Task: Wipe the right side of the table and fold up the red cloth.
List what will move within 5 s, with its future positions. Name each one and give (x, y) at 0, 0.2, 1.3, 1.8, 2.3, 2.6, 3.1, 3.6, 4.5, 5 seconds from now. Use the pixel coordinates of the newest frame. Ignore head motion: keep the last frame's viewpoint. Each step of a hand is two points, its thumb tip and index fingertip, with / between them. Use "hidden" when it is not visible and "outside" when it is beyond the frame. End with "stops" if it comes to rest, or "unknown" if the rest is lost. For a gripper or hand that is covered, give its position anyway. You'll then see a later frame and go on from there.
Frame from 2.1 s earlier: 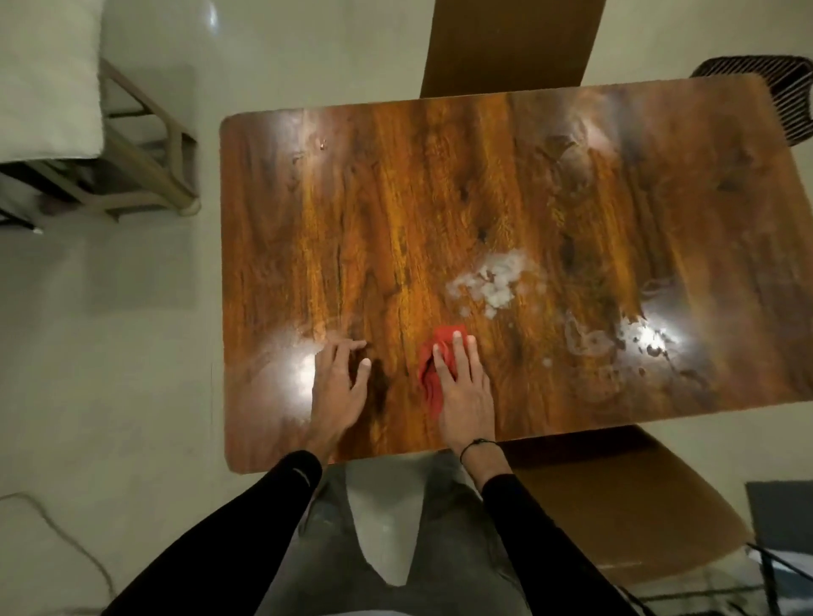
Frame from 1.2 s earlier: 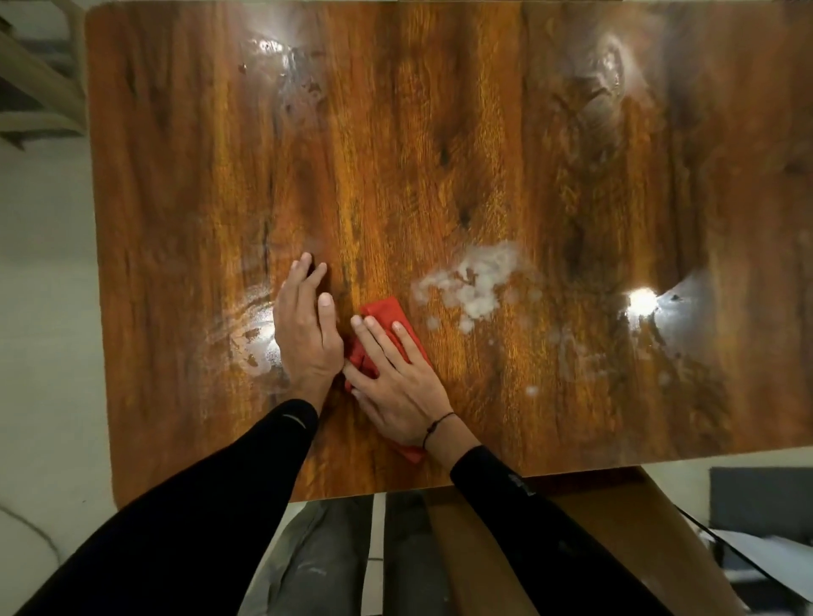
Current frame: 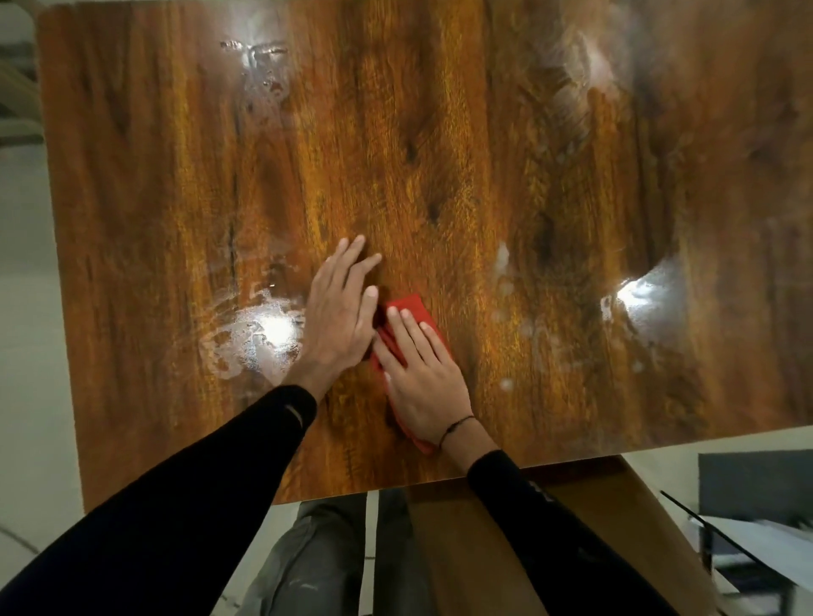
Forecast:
red cloth: (412, 366) (471, 374) (532, 316) (475, 367) (515, 316) (475, 396) (554, 343) (571, 405) (600, 389) (650, 319)
left hand: (370, 281)/(371, 252) (395, 270)/(387, 236) (402, 278)/(385, 237) (406, 281)/(388, 238) (404, 279)/(387, 237) (406, 281)/(390, 238) (425, 307)/(412, 270) (491, 336)/(476, 300) (491, 337)/(474, 298) (615, 346)/(601, 307)
right hand: (385, 361)/(378, 318) (448, 363)/(450, 317) (501, 298)/(519, 252) (439, 371)/(444, 319) (482, 301)/(505, 252) (440, 399)/(447, 345) (524, 320)/(551, 276) (536, 417)/(532, 363) (565, 401)/(566, 345) (617, 314)/(625, 263)

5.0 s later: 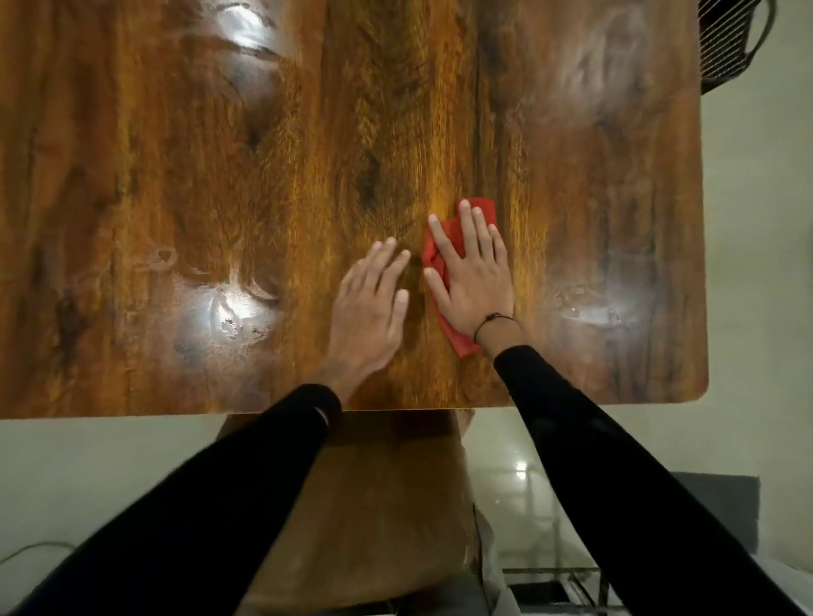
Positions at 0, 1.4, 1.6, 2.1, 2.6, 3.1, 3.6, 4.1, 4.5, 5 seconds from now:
red cloth: (461, 271) (611, 340) (630, 307) (608, 328) (686, 254) (649, 268) (638, 146) (656, 196) (638, 85) (600, 145)
left hand: (404, 286)/(402, 248) (458, 272)/(429, 231) (475, 272)/(448, 235) (563, 243)/(554, 207) (564, 243)/(548, 206) (555, 241)/(514, 194) (557, 246)/(510, 198) (515, 154)/(466, 106) (519, 153)/(467, 103) (512, 156)/(461, 103)
right hand: (427, 261)/(440, 210) (578, 338)/(581, 287) (601, 292)/(610, 246) (576, 334)/(573, 286) (652, 239)/(671, 194) (619, 279)/(609, 231) (606, 138)/(616, 88) (625, 190)/(633, 138) (608, 71)/(619, 23) (580, 169)/(547, 133)

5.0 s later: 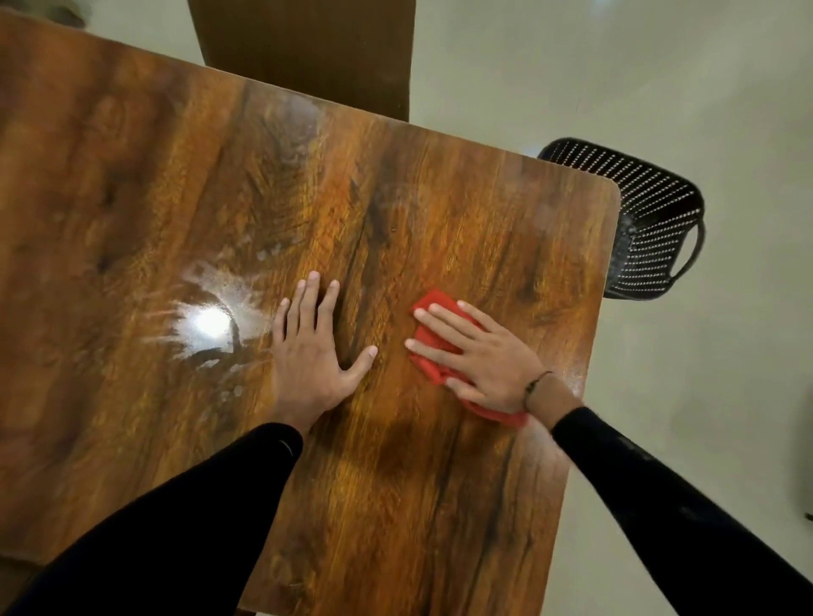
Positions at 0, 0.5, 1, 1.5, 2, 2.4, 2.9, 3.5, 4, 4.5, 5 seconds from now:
red cloth: (461, 357) (409, 214) (469, 266) (500, 237) (477, 196) (574, 224) (554, 352) (537, 473) (553, 420) (512, 592) outside
left hand: (372, 340)/(325, 279) (371, 340)/(317, 281) (371, 343)/(320, 281) (376, 329)/(324, 276) (438, 242)/(410, 193) (464, 258)/(437, 199) (469, 263)/(441, 205) (502, 419)/(507, 355) (499, 424)/(503, 359) (487, 438)/(476, 379) outside/(407, 590)
right hand: (438, 374)/(407, 330) (375, 215)/(368, 165) (445, 281)/(419, 237) (496, 208)/(542, 187) (459, 177)/(467, 135) (575, 194)/(612, 168) (547, 326)/(581, 291) (523, 443)/(558, 405) (537, 400)/(569, 363) (510, 566)/(547, 531) outside

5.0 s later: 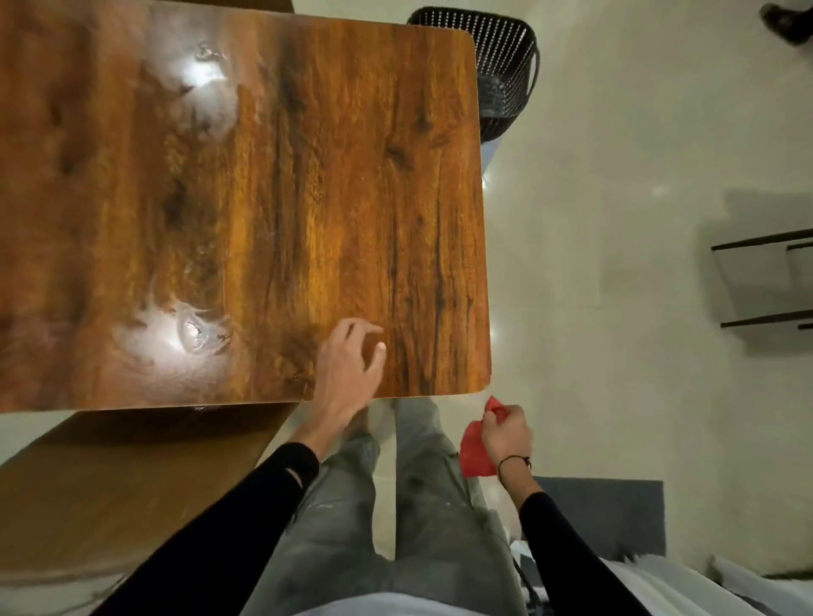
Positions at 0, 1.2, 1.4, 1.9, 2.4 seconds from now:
red cloth: (483, 443) (382, 449) (374, 514) outside outside
left hand: (381, 344)/(379, 331) (371, 496)/(366, 499) (374, 556)/(369, 560) outside outside
right hand: (491, 411)/(496, 413) (361, 411)/(369, 453) (344, 495)/(360, 482) outside/(390, 600) outside

